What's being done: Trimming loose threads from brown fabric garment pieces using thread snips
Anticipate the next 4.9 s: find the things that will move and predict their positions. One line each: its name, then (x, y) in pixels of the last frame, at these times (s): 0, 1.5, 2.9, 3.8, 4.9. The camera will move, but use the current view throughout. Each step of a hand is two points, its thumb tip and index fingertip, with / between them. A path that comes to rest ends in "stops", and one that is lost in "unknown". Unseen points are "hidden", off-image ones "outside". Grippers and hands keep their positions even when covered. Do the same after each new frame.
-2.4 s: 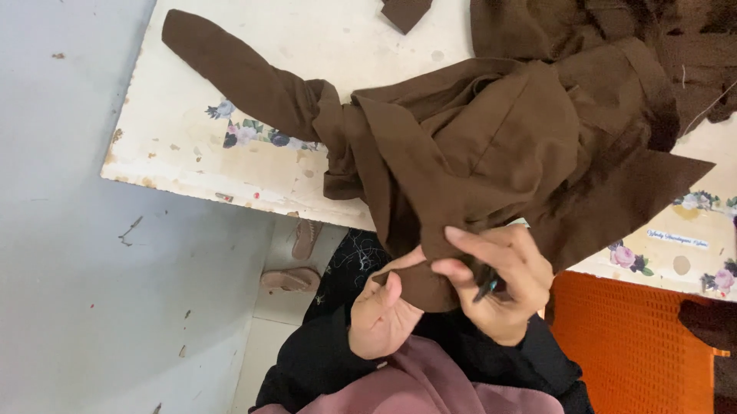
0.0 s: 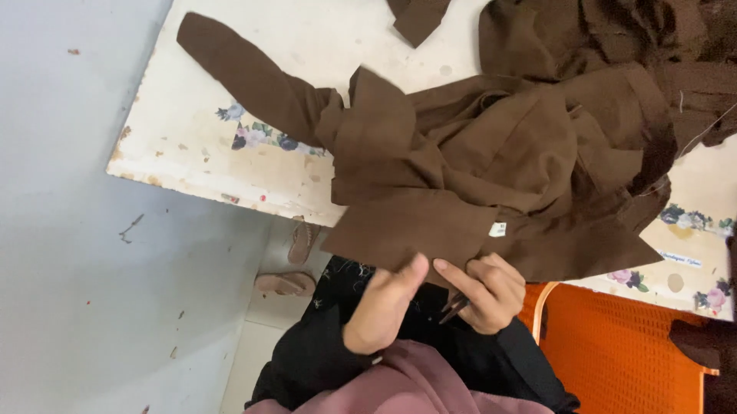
brown garment with white label: (472, 173) (456, 176) (456, 181) (457, 180) (461, 175)
black and teal thread snips: (454, 308) (577, 320) (554, 283) (502, 263) (517, 366)
left hand: (419, 256)/(437, 233) (377, 256)/(411, 218) (415, 263)/(422, 226) (419, 272)/(434, 234) (381, 232)/(428, 208)
right hand: (454, 270)/(441, 264) (531, 275)/(520, 284) (492, 259)/(502, 243) (476, 258)/(487, 257) (470, 365)/(469, 339)

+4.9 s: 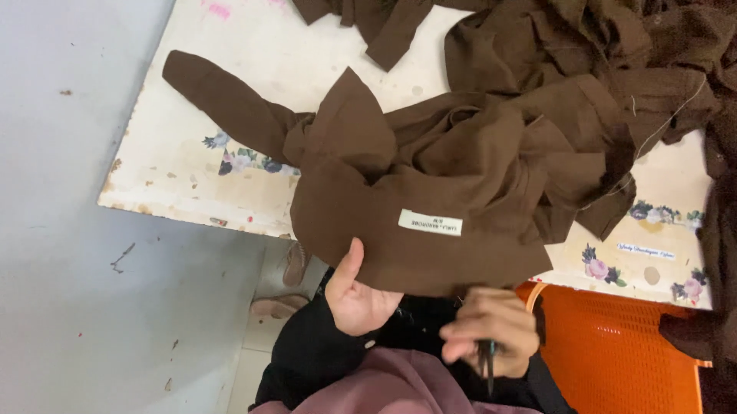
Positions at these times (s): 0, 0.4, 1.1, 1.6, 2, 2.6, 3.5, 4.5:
black and teal thread snips: (487, 359) (444, 337) (480, 272) (529, 276) (495, 276) (483, 267) (498, 273) (502, 270)
left hand: (356, 241)/(399, 216) (373, 247)/(414, 264) (406, 263)/(406, 233) (386, 263)/(391, 229) (377, 262)/(380, 228) (378, 260)/(389, 227) (369, 258)/(389, 225) (374, 262)/(386, 233)
right hand: (443, 361)/(444, 338) (418, 313)/(412, 315) (450, 235)/(458, 223) (492, 254)/(482, 267) (479, 288)/(482, 259) (463, 267)/(463, 257) (473, 296)/(493, 254) (470, 251)/(466, 252)

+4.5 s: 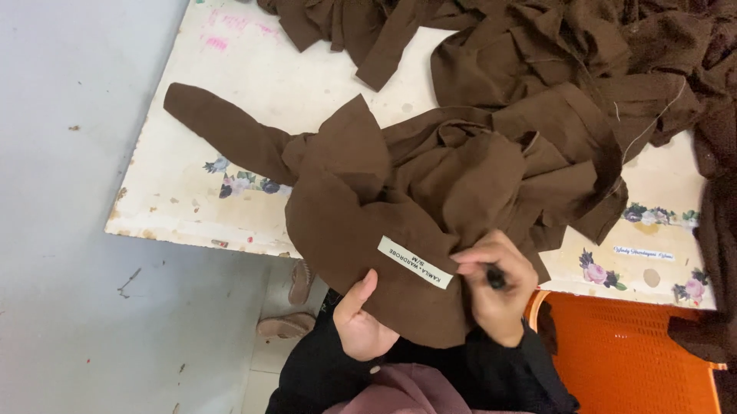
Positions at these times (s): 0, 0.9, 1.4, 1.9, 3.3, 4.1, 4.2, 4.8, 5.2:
brown garment with white label: (415, 207) (412, 203) (411, 200) (410, 205) (425, 174) (439, 94) (437, 98) (465, 97) (466, 91)
black and teal thread snips: (495, 277) (497, 290) (450, 318) (479, 336) (570, 145) (580, 114) (563, 111) (616, 68) (567, 62)
left hand: (372, 274)/(382, 245) (374, 267)/(394, 232) (378, 258)/(419, 262) (363, 253)/(415, 232) (469, 139)/(471, 99) (518, 91)/(524, 84) (517, 99)/(521, 92) (522, 86)/(524, 83) (526, 89)/(528, 86)
right hand: (463, 259)/(459, 260) (464, 274)/(450, 256) (422, 308)/(418, 304) (427, 328)/(441, 315) (512, 132)/(519, 120) (531, 86)/(559, 44) (539, 66)/(546, 53) (582, 66)/(621, 33) (565, 59)/(571, 50)

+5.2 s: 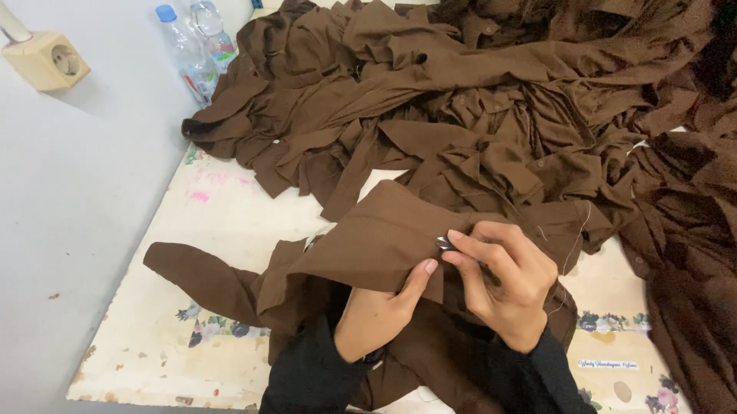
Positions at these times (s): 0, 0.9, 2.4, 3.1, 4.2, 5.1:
brown garment with white label: (386, 267) (380, 263) (379, 269) (396, 308) (392, 323) (398, 322)
black and teal thread snips: (454, 247) (525, 273) (493, 243) (512, 262) (486, 277) (454, 278)
left hand: (430, 265)/(435, 257) (422, 262)/(409, 310) (417, 265)/(413, 290) (365, 269)/(390, 247) (408, 252)/(375, 287) (413, 254)/(386, 288)
right hand: (452, 244)/(454, 239) (482, 253)/(479, 229) (482, 234)/(492, 228) (476, 246)/(469, 252) (465, 292)/(474, 255) (440, 277)/(446, 269)

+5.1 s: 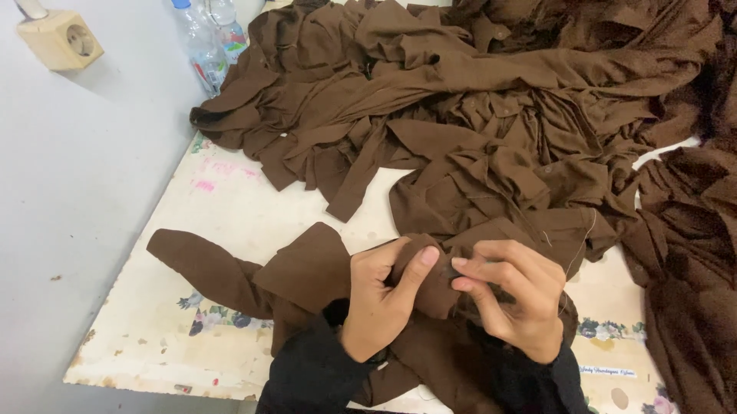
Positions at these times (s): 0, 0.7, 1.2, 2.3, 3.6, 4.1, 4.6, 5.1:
brown garment with white label: (415, 316) (412, 312) (407, 300) (412, 291) (377, 339) (373, 345) (363, 341) (372, 327)
black and teal thread snips: (470, 276) (507, 287) (496, 260) (513, 255) (575, 275) (653, 351) (663, 347) (659, 367)
left hand: (432, 250)/(403, 283) (422, 235)/(436, 249) (402, 216)/(408, 233) (402, 212)/(418, 224) (200, 300)/(176, 317) (128, 348)/(129, 358) (151, 329)/(133, 314) (221, 322)/(229, 274)
right hand: (456, 274)/(462, 266) (477, 299)/(474, 271) (451, 249)/(458, 227) (471, 227)/(474, 234) (539, 259)/(535, 256) (656, 333)/(641, 340) (628, 328)/(620, 332) (624, 347)/(613, 354)

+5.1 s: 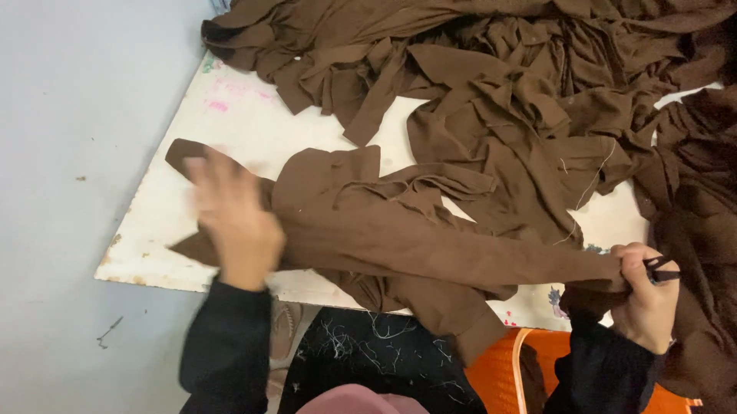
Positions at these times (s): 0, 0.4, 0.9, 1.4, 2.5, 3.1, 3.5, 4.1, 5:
brown garment with white label: (386, 241) (408, 245) (395, 241) (384, 244) (376, 231) (375, 239) (372, 240) stops
black and teal thread snips: (660, 270) (660, 283) (643, 271) (637, 255) (570, 276) (488, 298) (486, 309) (474, 316) (485, 285)
left hand: (249, 214)/(257, 167) (417, 209)/(419, 217) (338, 224)/(349, 246) (359, 245)/(358, 270) (400, 245)/(391, 251) (382, 281)/(392, 289) (388, 284)/(391, 300) (392, 282)/(399, 295) (392, 290)/(393, 273)
right hand: (630, 253)/(616, 263) (625, 266)/(616, 271) (610, 253)/(604, 260) (611, 235)/(605, 247) (528, 259)/(535, 229) (475, 281)/(466, 278) (483, 276)/(469, 286) (460, 295)/(456, 301) (482, 268)/(476, 251)

